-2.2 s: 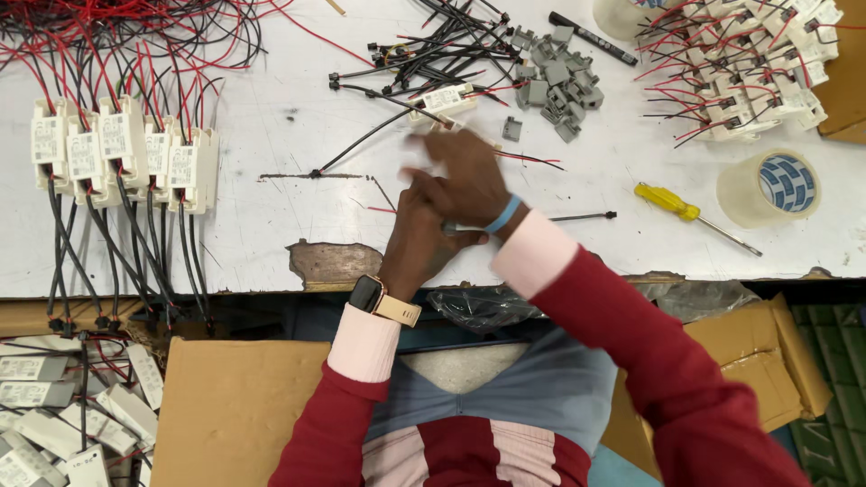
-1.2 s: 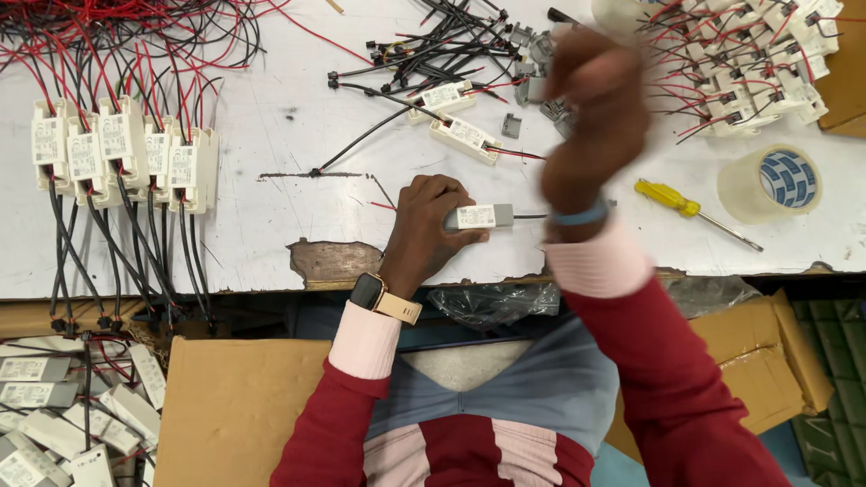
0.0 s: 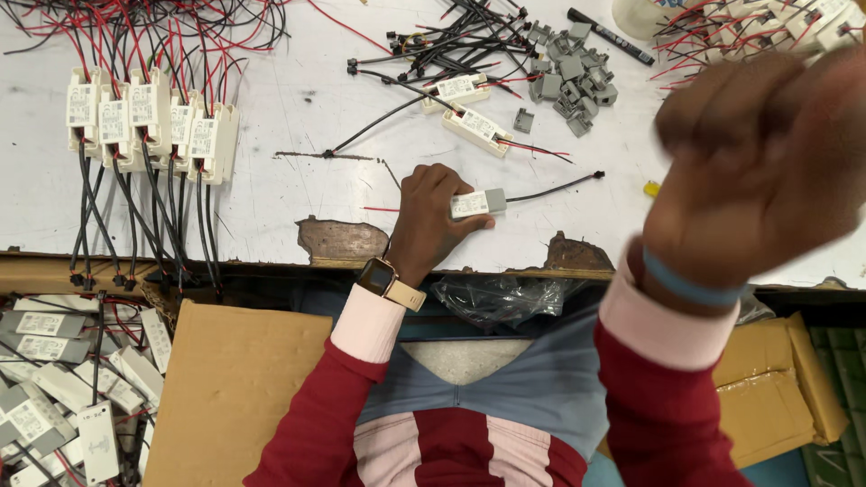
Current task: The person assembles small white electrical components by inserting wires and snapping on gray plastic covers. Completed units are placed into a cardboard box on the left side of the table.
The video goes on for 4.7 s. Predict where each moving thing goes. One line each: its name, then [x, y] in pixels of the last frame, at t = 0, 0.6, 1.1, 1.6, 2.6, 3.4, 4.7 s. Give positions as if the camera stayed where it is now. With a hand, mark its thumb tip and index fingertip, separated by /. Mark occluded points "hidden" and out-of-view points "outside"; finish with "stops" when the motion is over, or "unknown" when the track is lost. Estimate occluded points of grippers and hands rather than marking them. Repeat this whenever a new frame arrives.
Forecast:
white LED driver with wires: [471, 204] [473, 207] [470, 206] [412, 190] hidden hidden hidden
white LED driver with wires: [478, 130] [478, 130] [478, 130] [478, 130] [478, 130] [503, 136] [498, 171]
left hand: [492, 227]/[467, 194] [493, 234]/[469, 201] [490, 230]/[470, 194] [411, 200]/[415, 163] [61, 448]/[53, 447] [494, 149]/[516, 125] [509, 199]/[506, 161]
right hand: [692, 75]/[671, 100] [620, 73]/[587, 97] [487, 118]/[496, 151] [556, 178]/[567, 218] [494, 170]/[507, 198] [569, 169]/[571, 185] [519, 185]/[528, 171]

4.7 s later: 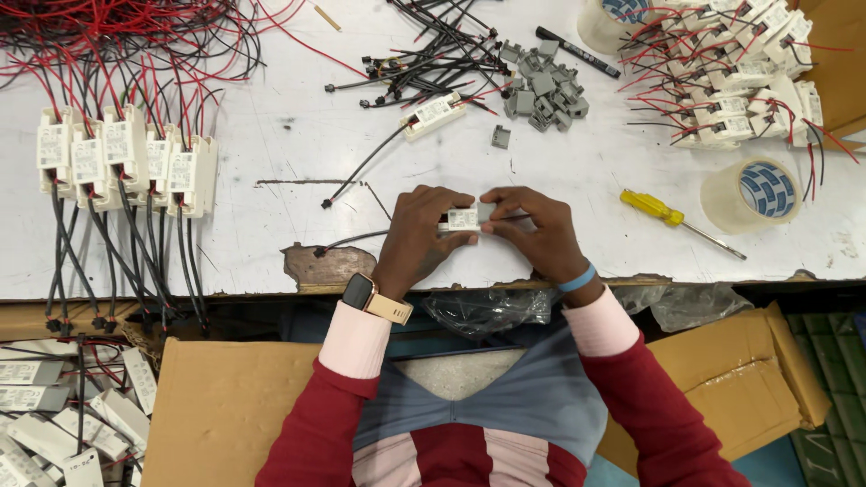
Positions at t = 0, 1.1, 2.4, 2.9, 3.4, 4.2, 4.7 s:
gray plastic cover: [487, 212] [498, 221] hidden [494, 225] [469, 247] hidden hidden
gray plastic cover: [501, 137] [501, 137] [501, 137] [505, 139] [517, 176] [501, 213] [493, 214]
left hand: [477, 243]/[471, 204] [478, 246]/[472, 210] [478, 246]/[469, 215] [466, 237]/[479, 209] [451, 233]/[477, 225] [466, 237]/[476, 203] [468, 235]/[474, 202]
right hand: [485, 228]/[494, 214] [494, 243]/[494, 209] [483, 124]/[479, 104] [486, 150]/[500, 137] [513, 185]/[515, 164] [499, 230]/[498, 193] [488, 238]/[488, 204]

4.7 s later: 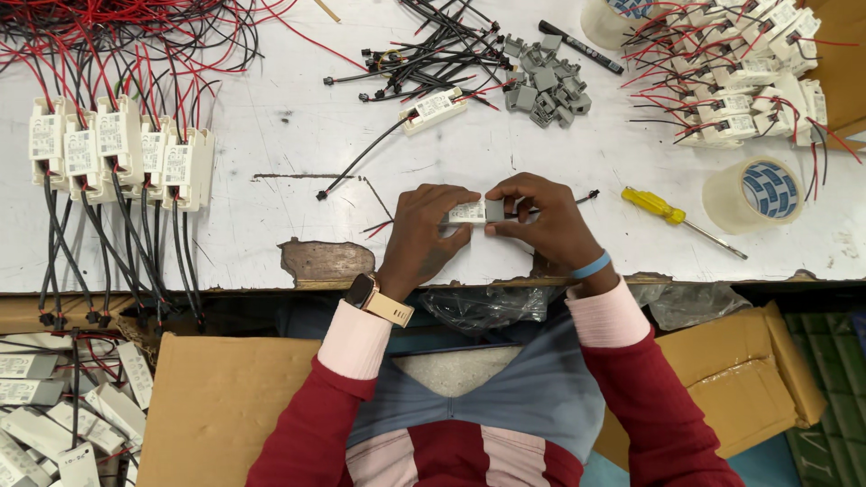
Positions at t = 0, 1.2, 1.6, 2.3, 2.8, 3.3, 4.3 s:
white LED driver with wires: [467, 212] [467, 216] [475, 215] [478, 215] [474, 222] [240, 305] hidden
left hand: [470, 231]/[476, 198] [474, 236]/[470, 198] [480, 237]/[476, 201] [479, 238]/[475, 210] [479, 242]/[475, 209] [279, 290]/[218, 270] [431, 295]/[382, 223]
right hand: [489, 235]/[491, 200] [443, 132]/[443, 113] [630, 73]/[599, 72] [496, 229]/[503, 199] [493, 228]/[495, 209] [541, 200]/[550, 177] [498, 167]/[499, 164]

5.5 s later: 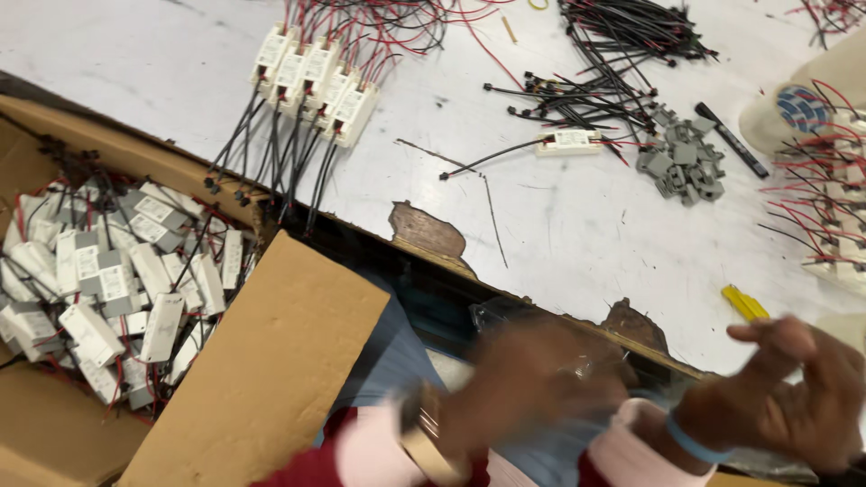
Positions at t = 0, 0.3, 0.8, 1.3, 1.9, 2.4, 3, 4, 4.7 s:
white LED driver with wires: [570, 142] [570, 142] [570, 142] [570, 142] [574, 193] [563, 185] stops
bunch of white LED drivers: [295, 70] [314, 79] [408, 94] [570, 241] [575, 222] stops
left hand: [597, 388]/[590, 336] [353, 90]/[268, 37] [415, 150]/[380, 64] [555, 278]/[582, 210] [535, 188]/[557, 185] [559, 283]/[579, 264] [564, 290]/[579, 272] [568, 288]/[582, 260] [568, 289]/[581, 262]
right hand: [795, 343]/[764, 337] [653, 270]/[652, 267] [636, 276]/[640, 274] [667, 281]/[673, 278] [631, 279]/[661, 265] [651, 219]/[660, 217] [649, 194]/[664, 184] [584, 300]/[620, 263] [603, 304]/[619, 272]

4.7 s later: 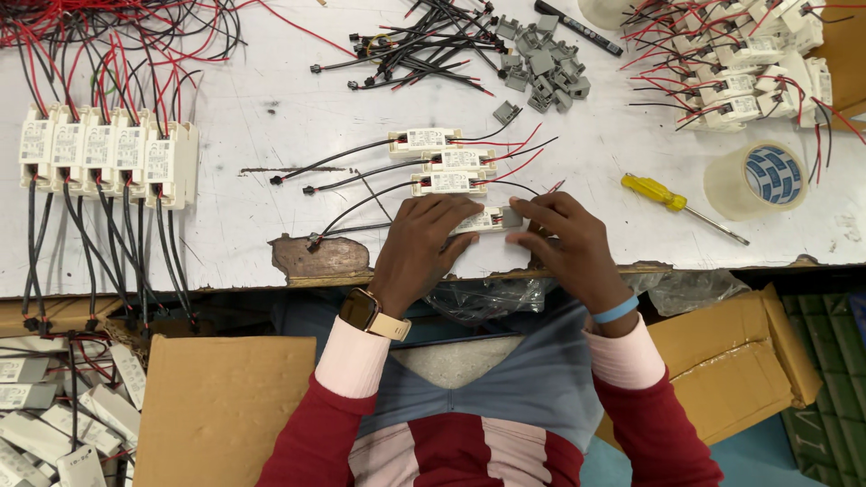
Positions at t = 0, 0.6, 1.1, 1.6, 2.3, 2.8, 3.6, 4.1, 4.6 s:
white LED driver with wires: [476, 219] [473, 220] [471, 220] [473, 220] [473, 221] [472, 219] [453, 227] [469, 227] [565, 211]
gray plastic cover: [511, 216] [497, 215] [499, 214] [500, 218] [501, 219] [500, 218] [499, 222] [498, 225] [596, 238]
left hand: [475, 237]/[476, 206] [472, 238]/[475, 208] [472, 239]/[475, 208] [474, 242]/[476, 209] [473, 242]/[475, 202] [472, 242]/[473, 202] [474, 245]/[465, 212] [473, 248]/[470, 209] [454, 233]/[460, 230]
right hand: [512, 237]/[513, 200] [502, 234]/[498, 198] [511, 237]/[499, 205] [599, 125]/[622, 76] [676, 73]/[656, 51] [687, 62]/[637, 39] [448, 160]/[459, 118] [498, 222]/[500, 196] [576, 243]/[609, 228]

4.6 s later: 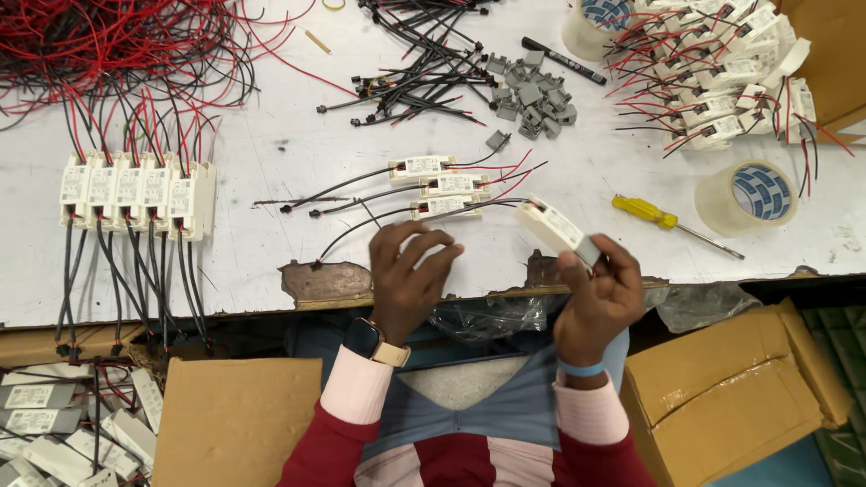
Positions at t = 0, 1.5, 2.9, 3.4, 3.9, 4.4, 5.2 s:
white LED driver with wires: [553, 227] [481, 228] [483, 231] [485, 233] [485, 237] [484, 239] [470, 241]
gray plastic cover: [586, 252] hidden [457, 237] [458, 239] [458, 242] [457, 243] hidden
gray plastic cover: [497, 141] [539, 176] [508, 225] [511, 229] [510, 233] [509, 235] hidden
left hand: [450, 252]/[453, 248] [481, 250]/[472, 214] [481, 255]/[477, 220] [482, 258]/[478, 222] [480, 262]/[477, 227] [476, 259]/[475, 232] [487, 255]/[476, 224]
right hand: [567, 257]/[598, 242] [550, 178]/[536, 162] [511, 247]/[500, 214] [477, 186]/[483, 136] [617, 86]/[599, 75] [524, 134]/[514, 136] [489, 248]/[492, 219]

